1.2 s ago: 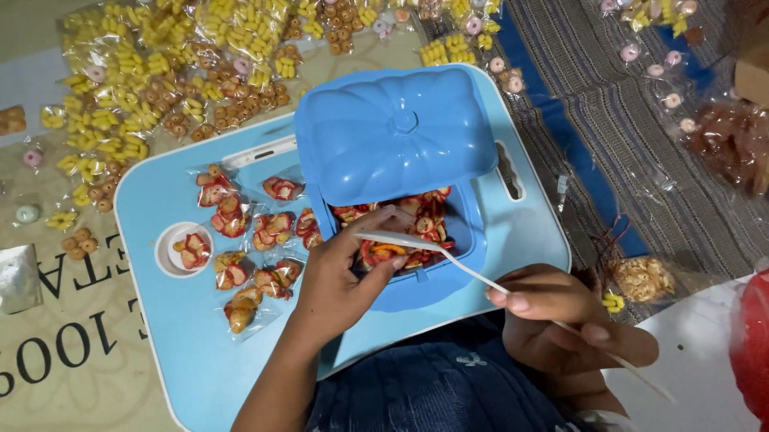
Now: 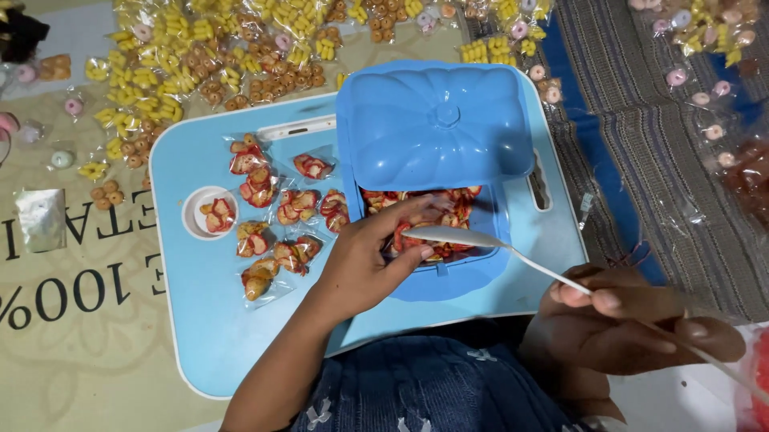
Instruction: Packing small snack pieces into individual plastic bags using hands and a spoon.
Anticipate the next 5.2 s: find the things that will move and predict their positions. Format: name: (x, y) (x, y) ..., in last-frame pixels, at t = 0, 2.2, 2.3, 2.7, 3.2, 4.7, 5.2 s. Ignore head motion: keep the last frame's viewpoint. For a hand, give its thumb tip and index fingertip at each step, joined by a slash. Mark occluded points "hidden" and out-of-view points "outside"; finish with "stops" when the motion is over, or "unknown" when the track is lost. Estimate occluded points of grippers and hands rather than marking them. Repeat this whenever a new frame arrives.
white long-handled spoon: (565, 280) (562, 238) (519, 230) (497, 232) (456, 271) stops
small clear bag of red snacks: (415, 238) (398, 228) (395, 229) (390, 222) (394, 229) (410, 244) (411, 250)
left hand: (426, 254)/(427, 197) (415, 239)/(408, 181) (413, 237)/(404, 179) (405, 228)/(398, 172) (397, 218)/(408, 206) (412, 227)/(421, 208) (410, 227)/(424, 214)
right hand: (665, 352)/(686, 333) (615, 247)/(670, 243) (583, 217)/(619, 194) (617, 204)/(647, 167) (450, 239)/(454, 217) (418, 211)/(416, 204) (427, 196)/(425, 213)

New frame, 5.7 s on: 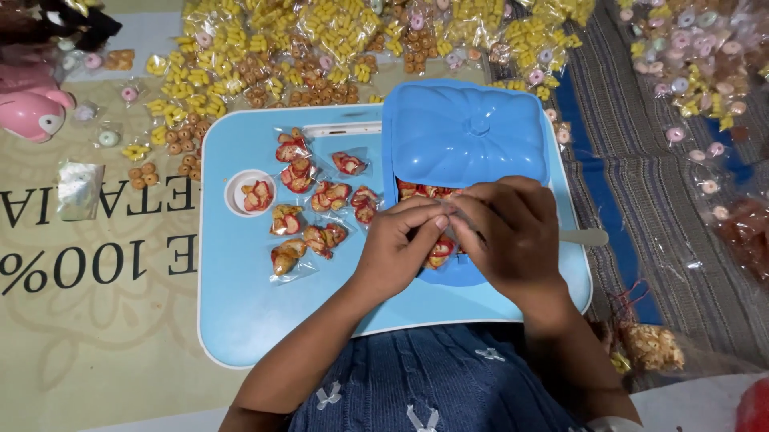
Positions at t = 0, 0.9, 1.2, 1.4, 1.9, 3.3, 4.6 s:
small clear bag of red snacks: (441, 242) (448, 241) (423, 215) (422, 217) (435, 225) (447, 237) (440, 238)
left hand: (441, 217)/(458, 210) (441, 217)/(457, 208) (411, 196)/(426, 178) (414, 199)/(426, 178) (427, 212)/(436, 193) (428, 214)/(439, 215) (435, 227)/(431, 203)
right hand: (455, 206)/(455, 201) (516, 176)/(520, 182) (668, 179)/(691, 161) (603, 200)/(606, 195) (450, 208)/(444, 198) (476, 210)/(472, 223) (452, 226)/(460, 220)

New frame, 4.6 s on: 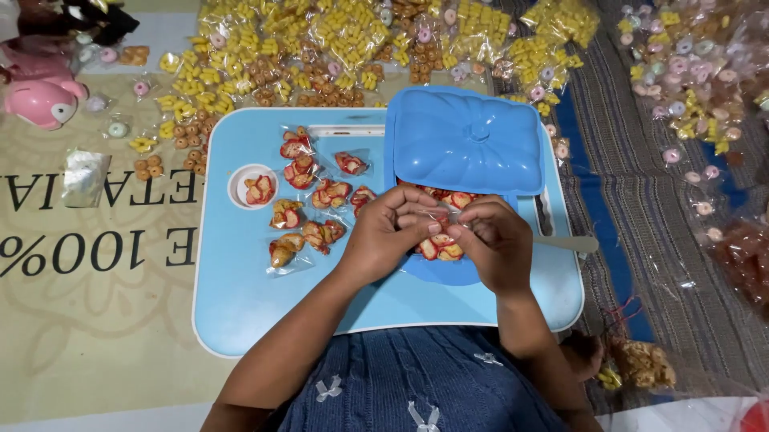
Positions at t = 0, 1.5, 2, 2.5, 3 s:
small clear bag of red snacks: (441, 239) (330, 220) stops
left hand: (437, 226)/(434, 202) (461, 280)/(462, 250) (476, 311)/(486, 292) (459, 299)/(465, 295) (465, 318)/(471, 316)
right hand: (453, 227)/(461, 221) (464, 283)/(462, 276) (467, 328)/(472, 327) (454, 317)/(459, 303) (469, 311)/(469, 299)

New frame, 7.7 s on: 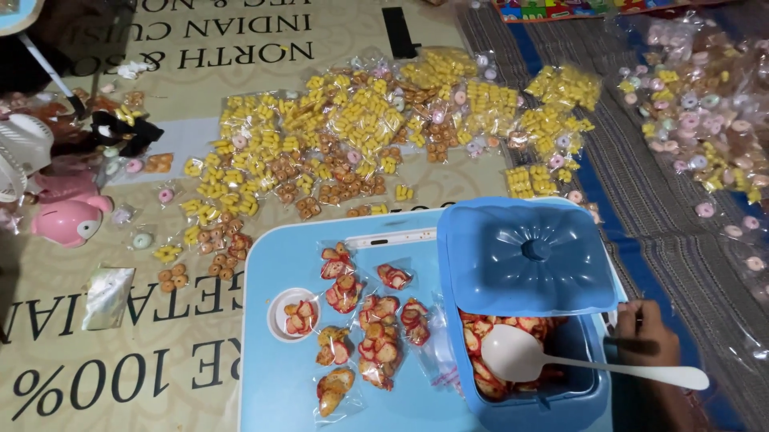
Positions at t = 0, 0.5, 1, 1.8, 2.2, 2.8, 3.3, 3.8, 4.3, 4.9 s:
small empty clear plastic bag: hidden hidden hidden hidden hidden (447, 408) (457, 424) outside outside outside
right hand: (626, 305)/(622, 316) (621, 305)/(616, 314) (616, 313)/(610, 315) (643, 345)/(634, 320) (613, 329)/(619, 312) (628, 334)/(644, 318) (611, 312)/(629, 293) outside outside outside

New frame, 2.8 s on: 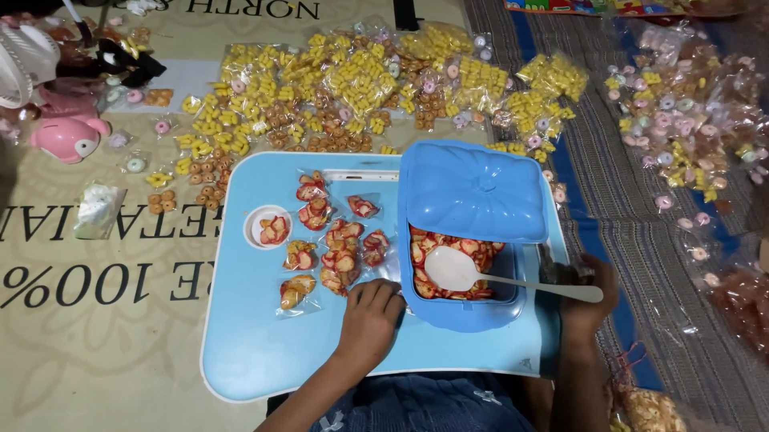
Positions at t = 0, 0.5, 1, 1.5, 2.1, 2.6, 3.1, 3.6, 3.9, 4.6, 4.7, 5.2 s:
small empty clear plastic bag: (400, 300) (406, 311) (354, 288) (405, 311) (435, 323) (427, 335) (433, 337) (429, 333) (422, 329) (436, 349) (436, 350) (436, 359)
left hand: (402, 309)/(401, 297) (407, 319)/(411, 313) (365, 297)/(343, 271) (406, 313)/(355, 276) (421, 343)/(420, 310) (423, 348)/(424, 330) (430, 348)/(444, 336) (431, 348)/(431, 344) (421, 341)/(430, 320) (432, 351)/(442, 339) (429, 350)/(443, 338) (439, 369)/(451, 355)
right hand: (569, 268)/(583, 252) (557, 249)/(576, 237) (635, 330)/(618, 327) (425, 332)/(419, 300) (438, 333)/(436, 323) (441, 333)/(440, 324) (441, 335)/(434, 321) (434, 339)/(435, 326) (434, 337)/(434, 329) (424, 346)/(423, 333) (424, 347)/(423, 333) (423, 354)/(420, 341)

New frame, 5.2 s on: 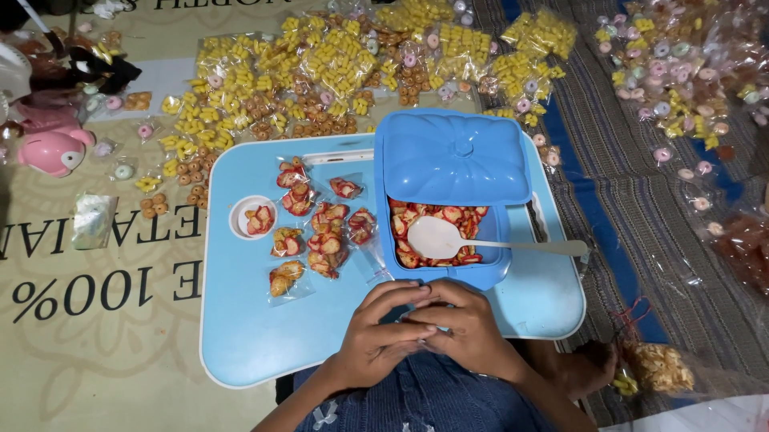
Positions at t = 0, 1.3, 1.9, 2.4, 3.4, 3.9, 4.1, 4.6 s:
left hand: (426, 344)/(436, 329) (418, 343)/(433, 316) (418, 337)/(433, 318) (417, 333)/(432, 316) (416, 331)/(433, 310) (415, 331)/(432, 311) (409, 329)/(428, 308) (405, 328)/(420, 291)

